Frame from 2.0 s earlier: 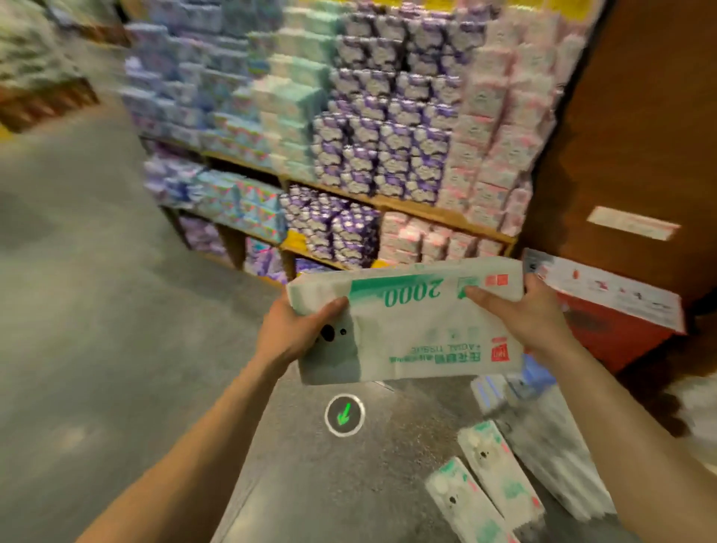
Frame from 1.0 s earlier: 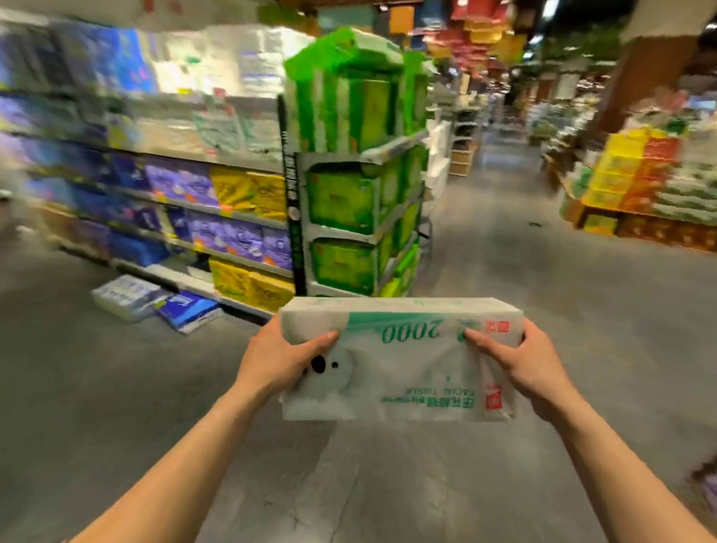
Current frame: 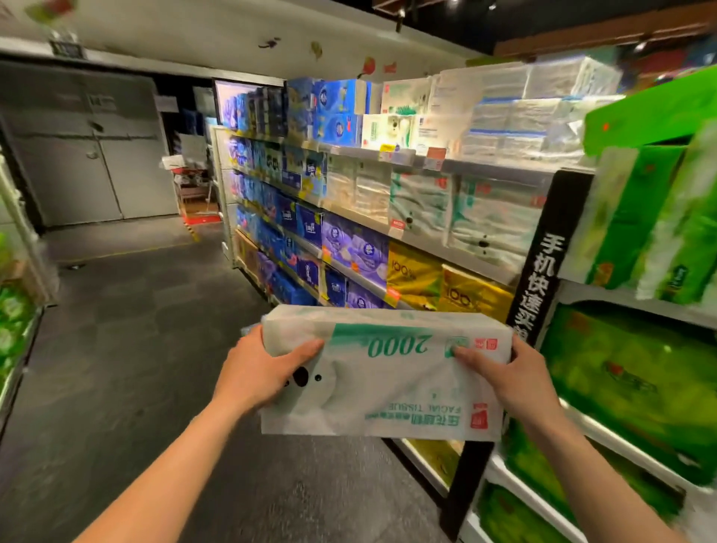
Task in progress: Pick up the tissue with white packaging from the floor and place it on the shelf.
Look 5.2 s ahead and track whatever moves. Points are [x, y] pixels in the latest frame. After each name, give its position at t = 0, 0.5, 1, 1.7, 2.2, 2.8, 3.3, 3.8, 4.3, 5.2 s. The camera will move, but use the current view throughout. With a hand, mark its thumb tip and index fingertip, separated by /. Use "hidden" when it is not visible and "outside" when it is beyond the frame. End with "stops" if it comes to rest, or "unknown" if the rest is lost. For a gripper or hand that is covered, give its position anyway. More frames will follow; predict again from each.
white koala tissue pack with green stripe: [384, 375] [345, 211] [327, 149] [370, 91] [383, 89] [390, 97] [388, 95] [388, 95] hidden hidden
left hand: [323, 340]/[299, 328] [311, 190]/[295, 186] [302, 130]/[295, 128] [351, 88]/[349, 87] [368, 85]/[360, 71] [377, 95]/[373, 89] [372, 123]/[376, 115] [345, 142]/[358, 138] [327, 208]/[350, 212] [270, 519]/outside
right hand: [454, 349]/[467, 337] [381, 197]/[391, 197] [349, 143]/[363, 141] [383, 79]/[396, 78] [396, 76]/[408, 75] [402, 90]/[414, 88] [377, 108]/[393, 102] [353, 138]/[366, 137] [337, 224]/[351, 233] outside

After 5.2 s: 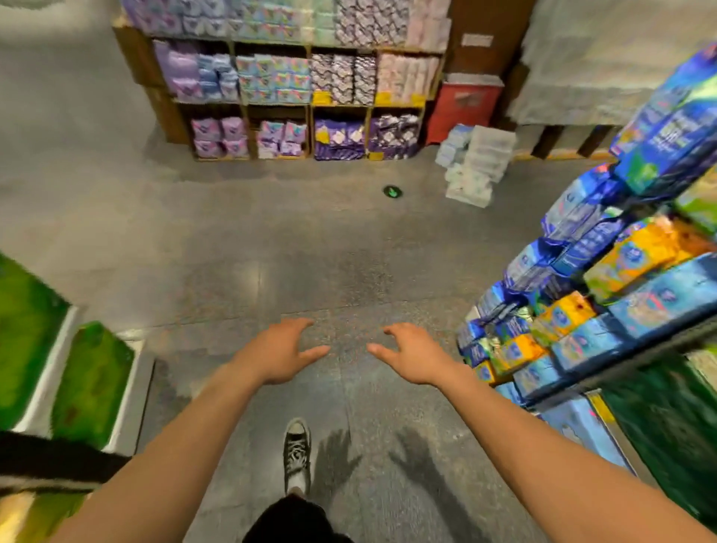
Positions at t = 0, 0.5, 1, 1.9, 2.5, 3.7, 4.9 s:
white koala facial tissue pack: [468, 195] [468, 195] [468, 195] [468, 195] [468, 195] [493, 91] [389, 19]
left hand: [327, 348]/[311, 319] [389, 178]/[380, 184] [436, 96]/[425, 114] [496, 82]/[492, 84] [476, 155]/[469, 153] [482, 75]/[473, 85] outside
right hand: [367, 347]/[386, 336] [424, 200]/[430, 211] [458, 117]/[468, 132] [514, 89]/[518, 98] [494, 162]/[499, 169] [509, 81]/[511, 84] outside

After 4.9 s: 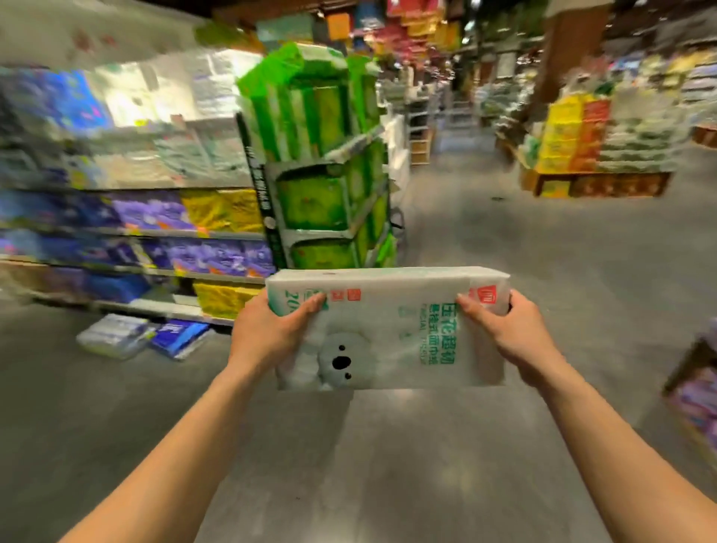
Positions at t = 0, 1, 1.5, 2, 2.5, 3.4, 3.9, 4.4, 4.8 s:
white koala facial tissue pack: [389, 330] [156, 159] [120, 137] [83, 126] [88, 96] [120, 112] [110, 111] [110, 111] hidden
left hand: [323, 298]/[306, 303] [115, 137]/[102, 147] [86, 121]/[78, 131] [50, 114]/[46, 119] [62, 89]/[58, 85] [103, 109]/[92, 92] [93, 112]/[91, 97] [89, 141]/[113, 136] [93, 181]/[127, 180]
right hand: [456, 301]/[467, 300] [180, 134]/[186, 137] [138, 116]/[143, 120] [98, 109]/[109, 111] [96, 83]/[108, 84] [129, 108]/[135, 97] [102, 101]/[110, 90] [107, 145]/[121, 143] [97, 189]/[108, 191]

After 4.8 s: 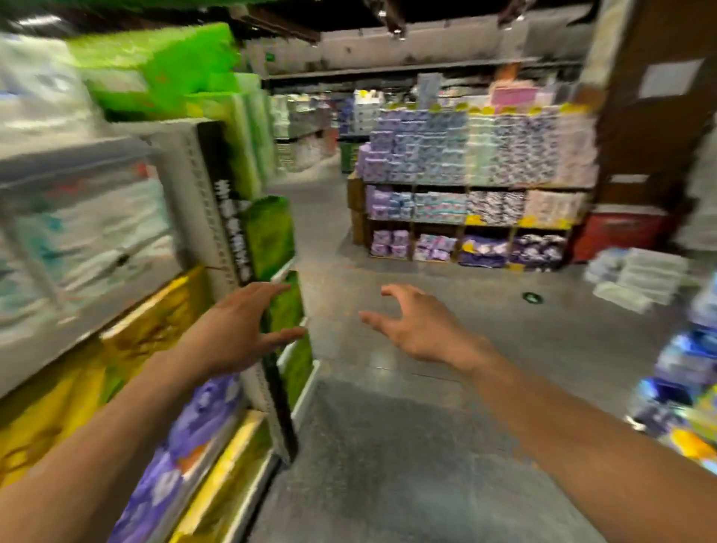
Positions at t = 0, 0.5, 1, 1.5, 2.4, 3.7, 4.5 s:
white koala facial tissue pack: [622, 297] [622, 297] [622, 297] [622, 297] [622, 297] [628, 296] [652, 241]
left hand: [309, 329]/[289, 289] [496, 277]/[479, 258] [547, 226]/[542, 221] [596, 206]/[588, 204] [643, 189]/[636, 195] [616, 288]/[612, 282] [638, 238]/[627, 237]
right hand: [360, 312]/[380, 287] [533, 281]/[546, 280] [585, 239]/[601, 247] [631, 212]/[645, 221] [676, 199]/[690, 207] [642, 295]/[655, 307] [669, 242]/[676, 241]

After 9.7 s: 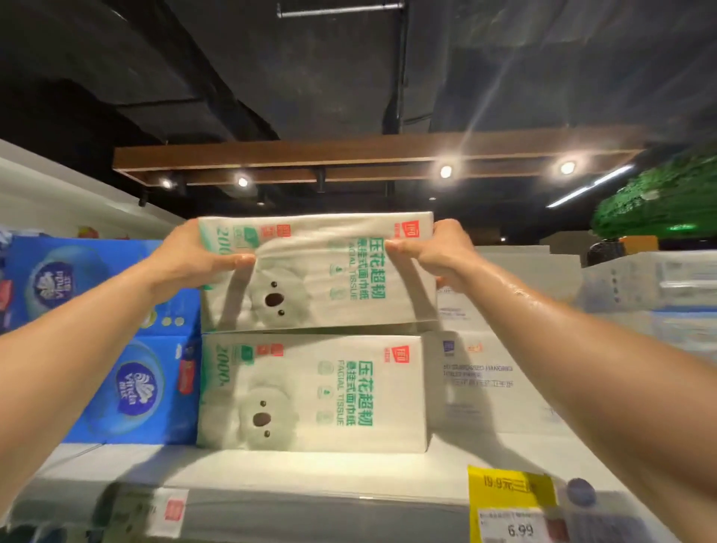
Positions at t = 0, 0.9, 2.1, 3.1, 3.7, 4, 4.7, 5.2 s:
white koala facial tissue pack: [318, 272] [289, 288] hidden hidden hidden hidden hidden hidden
left hand: [258, 260]/[249, 241] [274, 423]/[262, 338] unknown
right hand: [385, 238]/[401, 242] [416, 355]/[468, 318] unknown

